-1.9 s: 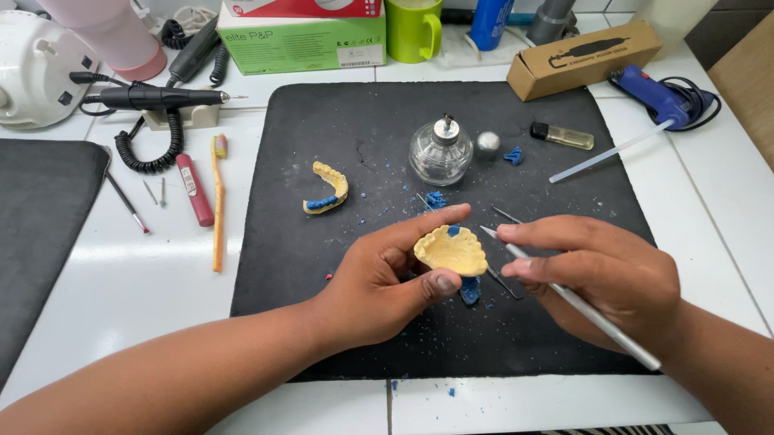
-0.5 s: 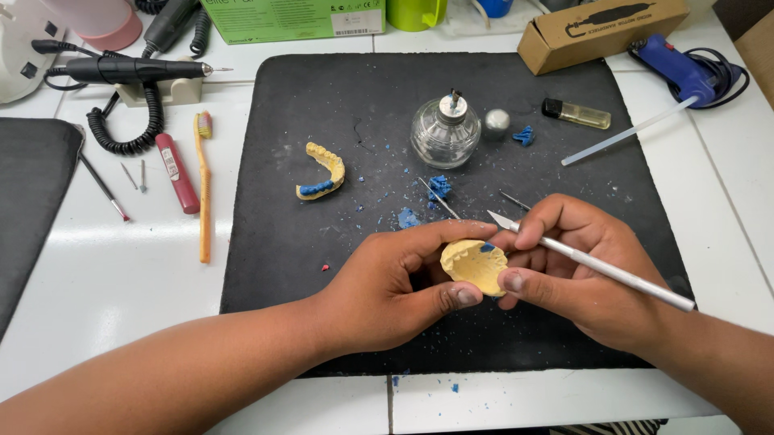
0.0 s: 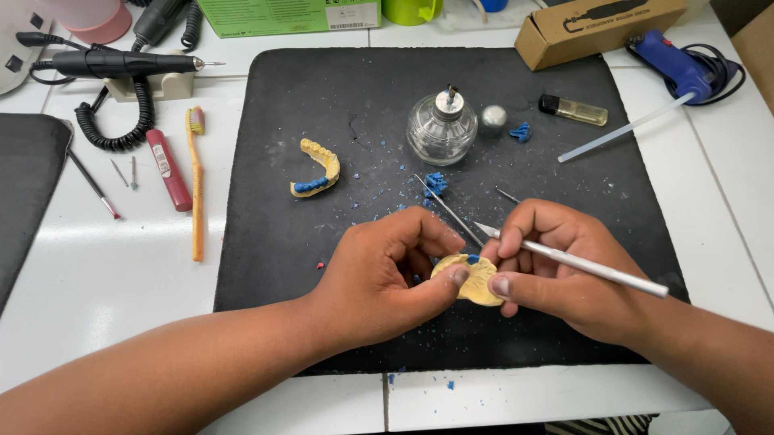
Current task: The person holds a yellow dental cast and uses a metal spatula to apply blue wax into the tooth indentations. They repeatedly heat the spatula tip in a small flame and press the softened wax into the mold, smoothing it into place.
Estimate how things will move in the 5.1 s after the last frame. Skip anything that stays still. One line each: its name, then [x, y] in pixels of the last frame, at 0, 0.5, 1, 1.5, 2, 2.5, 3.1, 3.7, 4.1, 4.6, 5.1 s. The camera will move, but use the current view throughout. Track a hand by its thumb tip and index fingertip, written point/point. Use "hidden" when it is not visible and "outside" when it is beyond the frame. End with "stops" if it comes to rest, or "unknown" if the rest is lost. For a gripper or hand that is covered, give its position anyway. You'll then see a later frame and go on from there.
yellow upper dental cast with one blue wax tooth: [472, 279] [484, 289] [490, 281] [466, 273] [446, 257] [438, 263] [446, 260] [451, 262] [457, 259] [460, 267] [446, 288]
silver craft knife: [573, 260] [613, 339] [668, 400] [704, 375] [564, 275] [547, 247] [538, 246] [544, 240] [552, 224] [601, 192] [569, 202]
left hand: [460, 277]/[456, 254] [468, 286]/[456, 269] [485, 311]/[484, 259] [450, 294]/[462, 244] [418, 235]/[471, 215] [421, 240]/[467, 228] [427, 247]/[463, 231] [435, 262]/[457, 233] [440, 273]/[450, 237] [448, 295]/[447, 252] [445, 297]/[438, 271]
right hand: [498, 279]/[503, 255] [503, 275]/[505, 258] [528, 269]/[529, 254] [559, 242]/[531, 243] [523, 254]/[528, 223] [522, 240]/[511, 226] [511, 252]/[512, 231] [510, 250]/[504, 228] [539, 232]/[540, 217] [597, 173]/[574, 174] [591, 179]/[543, 176]

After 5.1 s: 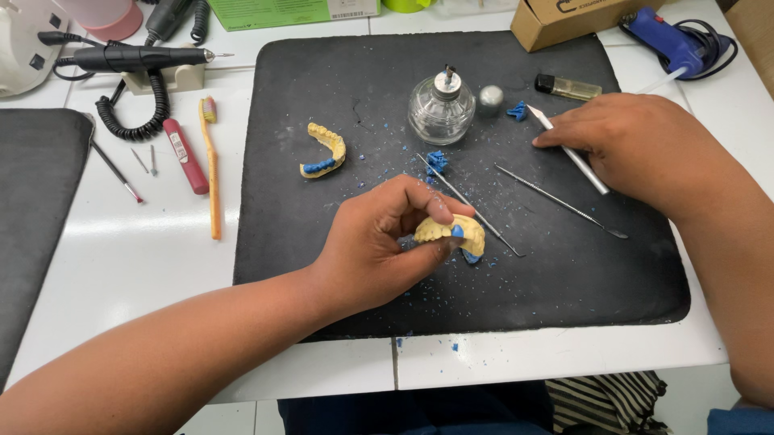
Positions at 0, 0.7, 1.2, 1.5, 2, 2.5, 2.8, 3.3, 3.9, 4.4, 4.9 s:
yellow upper dental cast with one blue wax tooth: [452, 233] [448, 234] [444, 238] [439, 237] [440, 237] [444, 229] [449, 243] [454, 260] [450, 254] stops
silver craft knife: [567, 149] [544, 145] [543, 146] [542, 147] [543, 146] [552, 142] stops
clear yellow lighter with black top: [568, 88] [568, 88] [568, 88] [568, 88] [568, 88] [568, 88] [568, 88] [587, 3] [496, 100] [530, 93] [505, 105]
left hand: [452, 242]/[445, 216] [449, 236]/[450, 215] [449, 229]/[450, 214] [449, 227]/[448, 216] [447, 231]/[450, 214] [448, 228]/[454, 205] [455, 244]/[468, 220] [461, 262]/[469, 240] [457, 255]/[468, 233] stops
right hand: [591, 137]/[545, 136] [573, 155]/[533, 138] [572, 157]/[533, 138] [574, 160]/[533, 139] [572, 158]/[533, 138] [539, 187]/[541, 173] [578, 108]/[581, 100] [573, 14]/[592, 11] [488, 67]/[498, 109] [537, 69]/[508, 90] [507, 82]/[492, 75]

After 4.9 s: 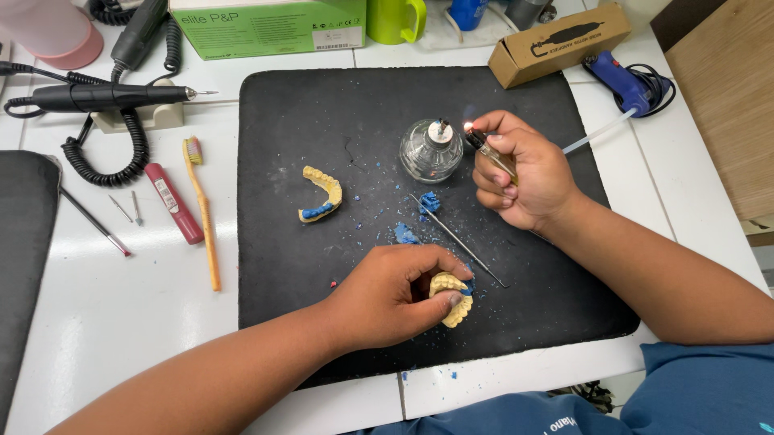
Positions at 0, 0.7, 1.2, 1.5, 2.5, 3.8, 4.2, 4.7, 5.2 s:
yellow upper dental cast with one blue wax tooth: [451, 300] [453, 297] [435, 252] [430, 253] [443, 245] [437, 246] [432, 244] stops
clear yellow lighter with black top: [491, 155] [550, 123] [564, 144] stops
metal wax spatula with hooked end: [457, 240] [457, 240] [457, 240] [457, 240] [521, 221] [519, 237] [526, 247] [528, 254] [523, 250]
ridged lump of blue wax: [428, 203] [428, 203] [428, 203] [428, 203] [484, 194] [466, 211] stops
left hand: [456, 300]/[464, 278] [458, 299]/[466, 274] [439, 260]/[443, 227] [434, 256]/[435, 217] [444, 269]/[431, 222] [429, 257]/[431, 219] [416, 253]/[427, 213] [414, 251]/[427, 214] [413, 244]/[424, 212]
right hand: [494, 136]/[480, 129] [551, 126]/[555, 117] [552, 191]/[564, 188] [539, 258]/[558, 254] [523, 244]/[536, 261] [521, 269]/[505, 248] [527, 283]/[507, 253] [518, 287]/[499, 252] [527, 281]/[496, 240]

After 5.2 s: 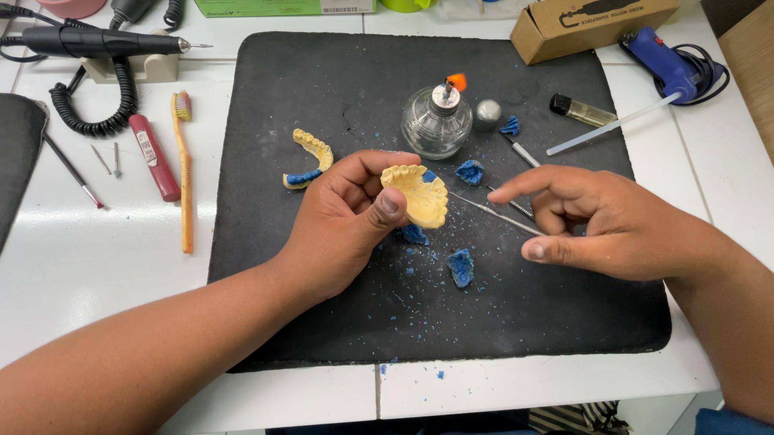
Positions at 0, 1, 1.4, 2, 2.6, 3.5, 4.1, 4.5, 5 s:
yellow upper dental cast with one blue wax tooth: [416, 195] [424, 213] [418, 224] [425, 225] [409, 212] [410, 217] [413, 218] [414, 198] [388, 177]
metal wax spatula with hooked end: [527, 228] [573, 175] [581, 166] [546, 94] [549, 98] [543, 98] [548, 100] [546, 101] [543, 104]
left hand: [396, 191]/[416, 167] [405, 213]/[428, 178] [403, 222]/[431, 181] [400, 212]/[437, 174] [376, 190]/[411, 176] [380, 184]/[407, 178] [411, 249]/[439, 167] [419, 237]/[418, 161] [380, 214]/[391, 144]
right hand: [526, 252]/[496, 207] [517, 188]/[530, 201] [534, 184]/[529, 176] [524, 86]/[525, 89] [521, 93]/[523, 93] [520, 88]/[522, 89] [520, 91]/[522, 92] [517, 94]/[521, 93] [514, 95]/[515, 99]

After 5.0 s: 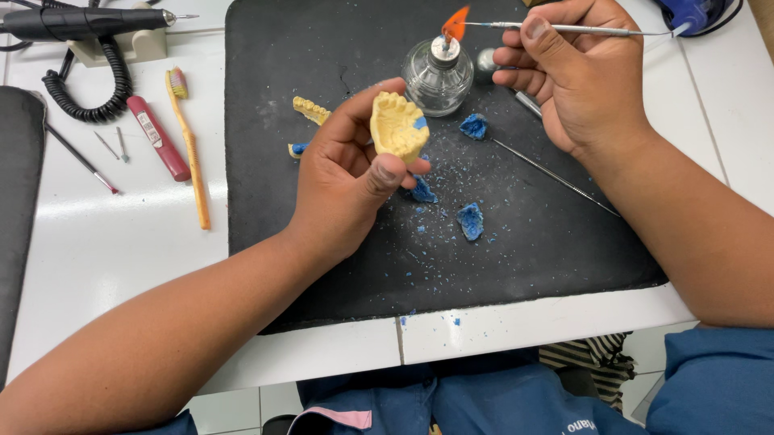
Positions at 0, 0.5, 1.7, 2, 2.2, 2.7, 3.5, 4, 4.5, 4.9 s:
yellow upper dental cast with one blue wax tooth: [399, 127] [365, 107] [418, 134] [430, 142] [424, 151] [429, 201] stops
metal wax spatula with hooked end: [566, 29] [525, 154] [570, 32] [570, 25] [587, 49] [580, 203] [574, 218] [578, 220] stops
left hand: [396, 166]/[398, 91] [366, 134]/[362, 77] [433, 187]/[413, 92] [436, 194]/[426, 98] [411, 194]/[432, 106] [398, 212]/[457, 171] [403, 218]/[458, 177] stops
right hand: [530, 24]/[531, 29] [469, 186]/[480, 175] [535, 23]/[541, 20] [538, 15]/[542, 12] [565, 42]/[575, 39] [547, 212]/[567, 179] [526, 230]/[543, 195] [522, 233]/[544, 205] stops

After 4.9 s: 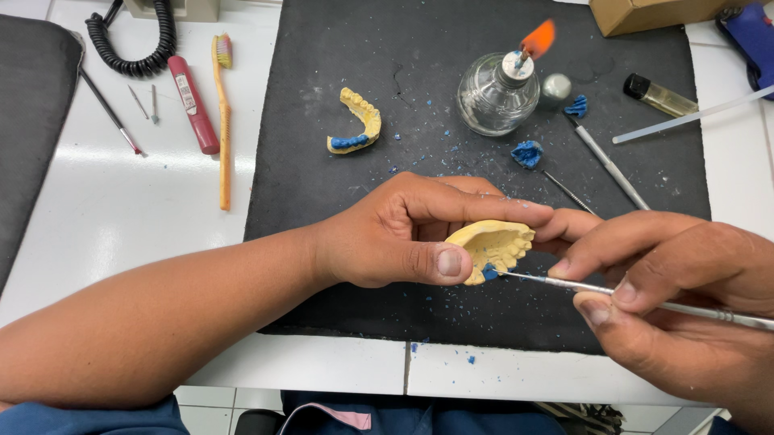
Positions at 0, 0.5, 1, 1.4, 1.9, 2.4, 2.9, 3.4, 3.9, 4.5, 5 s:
yellow upper dental cast with one blue wax tooth: [490, 250] [492, 251] [491, 251] [491, 253] [491, 253] [458, 185] [462, 193] [469, 197] [474, 209] [475, 223] [479, 232]
metal wax spatula with hooked end: [659, 304] [661, 307] [658, 310] [658, 310] [659, 314] [596, 200] [601, 192] [663, 76] [657, 80] [646, 281] [644, 293]
left hand: [464, 267]/[525, 227] [468, 269]/[529, 229] [467, 269]/[525, 229] [465, 269]/[524, 229] [462, 267]/[522, 228] [411, 175]/[491, 150] [422, 184]/[496, 158] [431, 192]/[501, 164] [441, 209]/[509, 178] [443, 226]/[511, 196] [451, 239]/[513, 207]
right hand: [586, 296]/[619, 279] [589, 301]/[625, 281] [589, 304]/[618, 288] [591, 303]/[621, 283] [596, 306]/[628, 288] [517, 216]/[533, 208] [520, 206]/[539, 198] [624, 54]/[641, 61] [616, 56]/[633, 58] [588, 274]/[612, 266] [580, 286]/[602, 272]

